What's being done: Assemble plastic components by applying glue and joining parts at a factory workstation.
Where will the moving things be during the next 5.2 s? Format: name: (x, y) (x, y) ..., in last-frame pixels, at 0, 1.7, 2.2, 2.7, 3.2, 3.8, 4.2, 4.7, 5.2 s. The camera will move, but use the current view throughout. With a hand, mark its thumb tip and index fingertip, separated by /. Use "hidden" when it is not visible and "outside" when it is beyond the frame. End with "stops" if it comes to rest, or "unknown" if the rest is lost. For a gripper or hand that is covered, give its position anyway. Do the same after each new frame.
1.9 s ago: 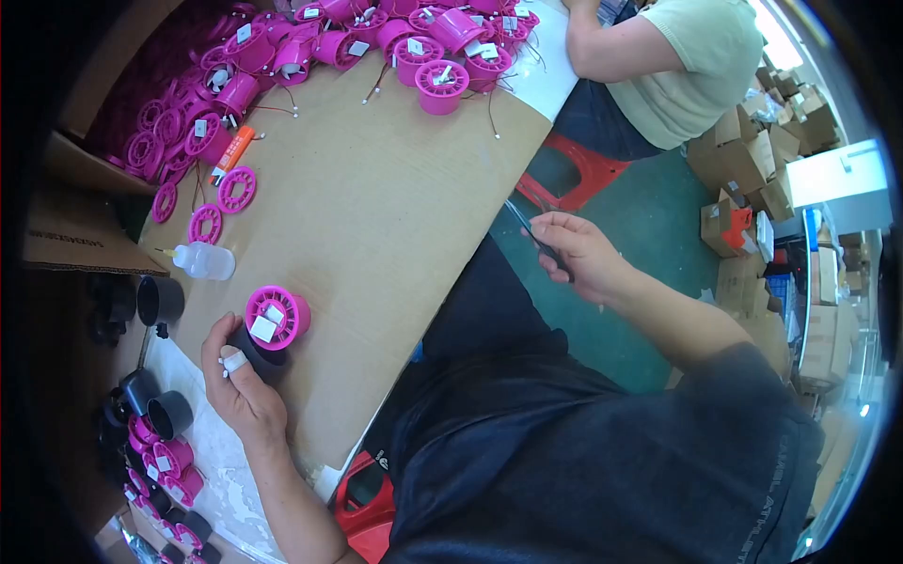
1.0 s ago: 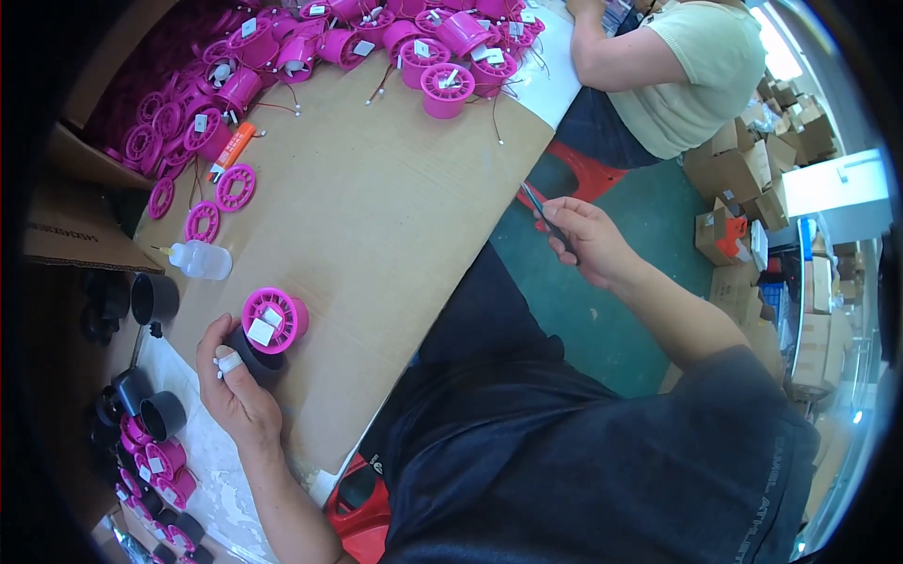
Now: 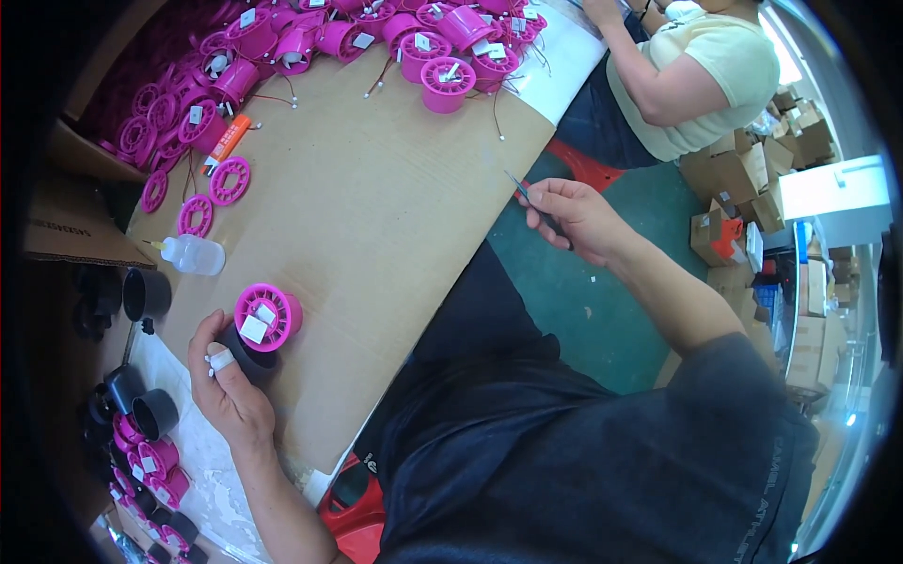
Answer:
teal tweezers: (533, 202) (273, 223) stops
black housing with pink insert: (261, 329) (257, 332) (212, 344) (211, 352) (205, 327) (188, 333) stops
clear glue bottle: (193, 254) (193, 254) (193, 254) (193, 254) (193, 254) (175, 201) (173, 212) stops
left hand: (211, 350)/(217, 312) (211, 343)/(216, 314) (182, 362)/(185, 329) (182, 364)/(158, 329) (225, 339)/(176, 317) (221, 341)/(162, 338) (225, 340)/(171, 339) unknown
right hand: (533, 189)/(524, 199) (281, 331)/(234, 293) (228, 370)/(176, 321) (238, 373)/(182, 330) (211, 254)/(187, 199) (200, 220)/(161, 171) (194, 221)/(159, 156) (194, 228)/(156, 166) (193, 219)/(160, 156)

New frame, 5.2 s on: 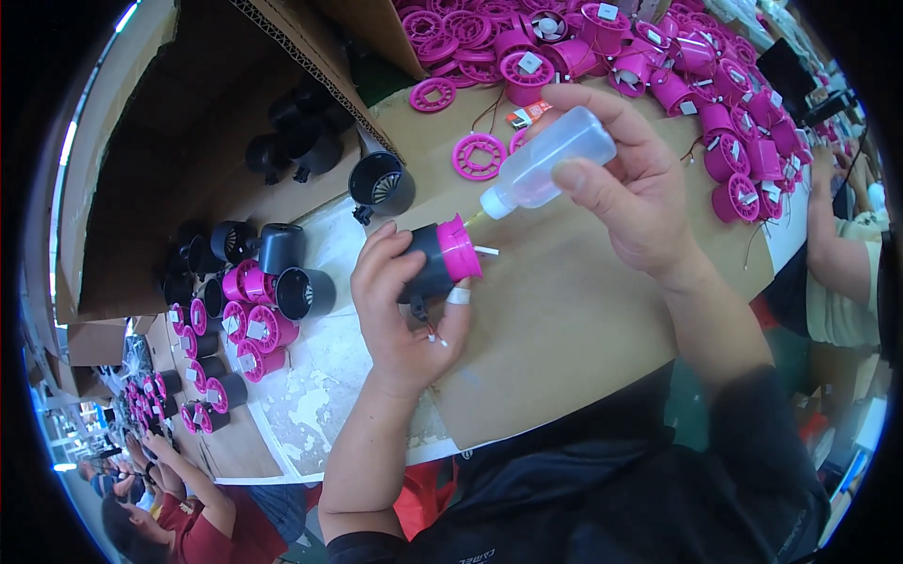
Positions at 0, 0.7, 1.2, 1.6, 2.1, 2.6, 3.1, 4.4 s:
black housing with pink insert: (439, 257) (430, 261) (426, 260) (423, 259) (383, 249) (433, 260) (459, 266) (448, 298)
clear glue bottle: (549, 162) (526, 194) (533, 184) (535, 177) (530, 195) (519, 162) stops
left hand: (453, 284)/(420, 250) (382, 260)/(411, 236) (380, 259)/(410, 234) (375, 259)/(409, 232) (345, 257)/(360, 222) (400, 260)/(401, 232) (436, 269)/(436, 242) (363, 282)/(394, 239)
right hand: (558, 183)/(542, 91) (536, 220)/(531, 119) (539, 210)/(537, 112) (542, 199)/(532, 115) (541, 213)/(508, 173) (551, 161)/(544, 107) (494, 289)/(464, 225) (464, 285)/(431, 264)

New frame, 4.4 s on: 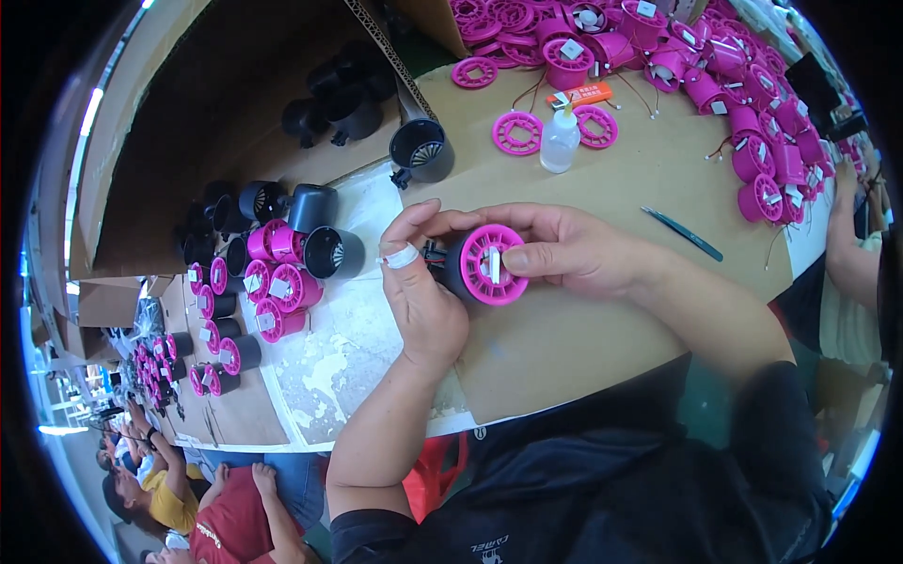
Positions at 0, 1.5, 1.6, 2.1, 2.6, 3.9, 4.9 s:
black housing with pink insert: (483, 265) (488, 257) (487, 257) (493, 247) (489, 254) (396, 346) (213, 328)
left hand: (400, 241)/(433, 203) (412, 219)/(427, 208) (409, 218)/(424, 204) (400, 221)/(411, 202) (386, 217)/(383, 197) (440, 348)/(410, 296) (211, 336)/(223, 335)
right hand: (501, 252)/(466, 232) (504, 256)/(485, 253) (510, 251)/(489, 249) (518, 243)/(497, 248) (520, 261)/(497, 239) (526, 310)/(479, 254) (515, 293)/(485, 270)

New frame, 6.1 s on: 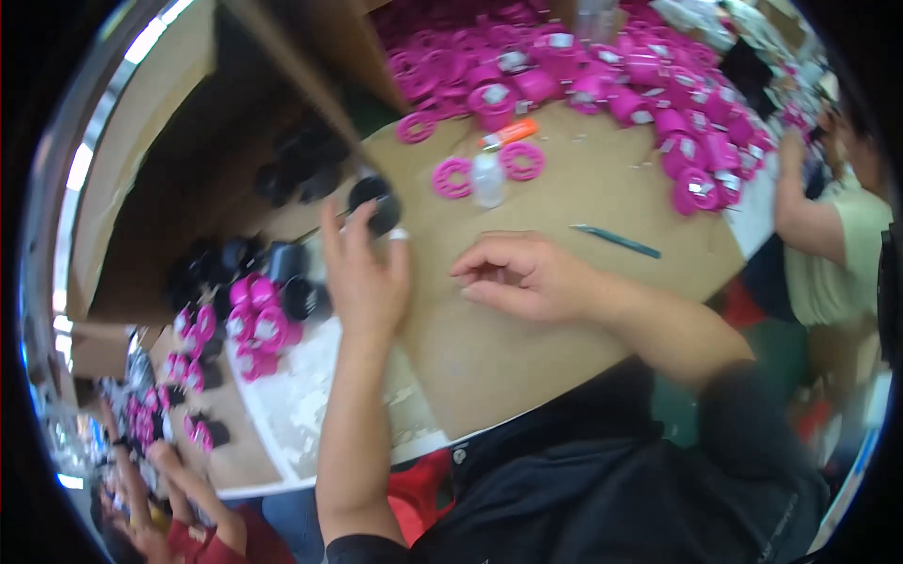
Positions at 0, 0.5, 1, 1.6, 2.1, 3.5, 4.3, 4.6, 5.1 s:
clear glue bottle: (487, 178) (487, 178) (487, 178) (487, 178) (487, 178) (373, 195) (430, 201) stops
black cup housing: (374, 204) (444, 253) (448, 253) (454, 257) (454, 264) (460, 260) stops
pink wired motor insert: (694, 192) (694, 192) (677, 195) (658, 216) (625, 239) stops
pink wired motor insert: (717, 149) (717, 149) (687, 142) (613, 192) (561, 222) (561, 222) (561, 222) (561, 222) hidden
pink wired motor insert: (725, 188) (733, 190) (699, 174) (658, 174) (601, 193) (598, 192) (598, 192) (598, 192) hidden
pink wired motor insert: (681, 155) (681, 155) (656, 156) (620, 144) (555, 166) (551, 166) (551, 166) hidden hidden
pink wired motor insert: hidden hidden hidden (673, 148) (596, 149) (591, 148) (591, 148) (591, 148) hidden
left hand: (390, 246)/(374, 215) (453, 287)/(442, 266) (460, 289)/(447, 259) (468, 291)/(454, 259) (469, 280)/(449, 246) (358, 201)/(339, 175) (600, 320)/(624, 295) (653, 328)/(677, 311) (677, 282)/(708, 252)
right hand: (478, 297)/(459, 280) (718, 181)/(728, 159) (722, 134)/(719, 135) (695, 129)/(696, 124) (625, 112)/(626, 107) (673, 143)/(666, 128) (675, 383)/(669, 387) (623, 426)/(617, 432) (613, 437)/(605, 442)

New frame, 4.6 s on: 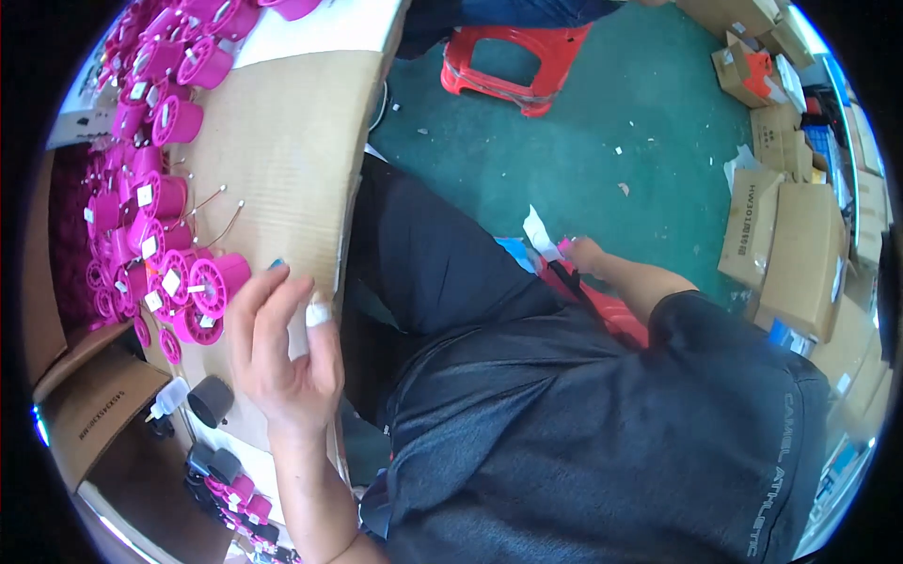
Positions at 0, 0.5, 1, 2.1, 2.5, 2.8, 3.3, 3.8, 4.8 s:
pink wired motor insert: (566, 247) (566, 247) (566, 247) (566, 247) (566, 247) (566, 247) (542, 242) (539, 230) (524, 57)
left hand: (310, 310)/(300, 276) (336, 184)/(325, 115) (327, 190)/(323, 104) (281, 221)/(282, 121) (279, 220)/(279, 122) (269, 230)/(267, 133) (263, 225)/(259, 124) (287, 224)/(272, 125) (428, 305)/(422, 232)
right hand: (558, 245)/(559, 254) (559, 262)/(559, 270) (564, 243)/(560, 249) (542, 253)/(543, 253) (542, 256)/(542, 257) (539, 256)/(538, 256) (527, 260)/(527, 264) (528, 250)/(527, 246) (553, 138)/(545, 78)

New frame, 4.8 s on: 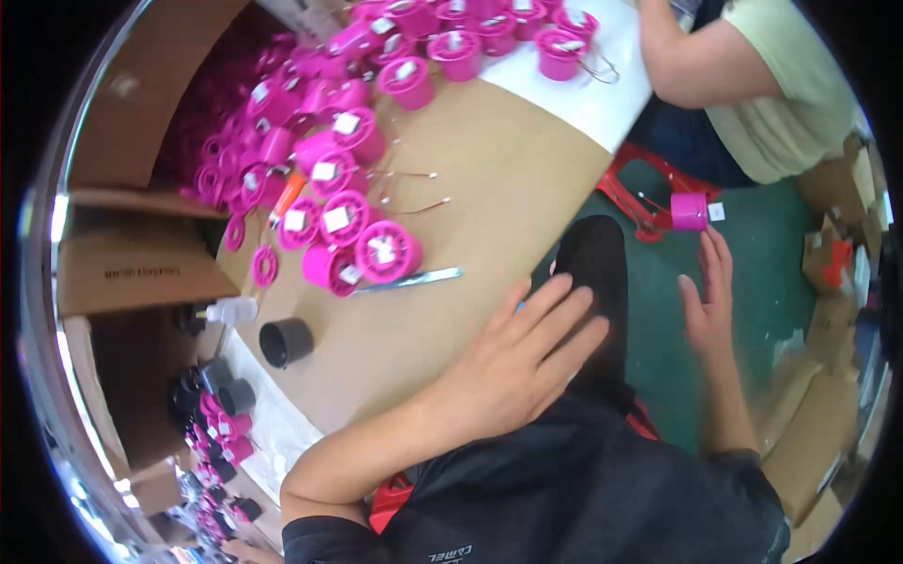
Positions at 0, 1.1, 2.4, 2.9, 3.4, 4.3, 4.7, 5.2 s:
black cup housing: (285, 341) (285, 341) (285, 341) (285, 341) (310, 334) (313, 356) (317, 359) (332, 378)
pink wired motor insert: (690, 211) (345, 309) (355, 332) (351, 328) (284, 310) (280, 352) (282, 358) (316, 352)
left hand: (559, 365)/(596, 311) (315, 354)/(259, 334) (349, 384)/(340, 384) (295, 370)/(258, 359) (334, 355)/(287, 325) (342, 375)/(288, 337) (344, 380)/(294, 336) (349, 400)/(319, 347)
right hand: (679, 280)/(694, 232) (372, 317)/(329, 301) (382, 348)/(337, 311) (378, 335)/(330, 303) (322, 310)/(248, 309) (323, 337)/(261, 341) (328, 343)/(267, 352) (362, 343)/(298, 342)

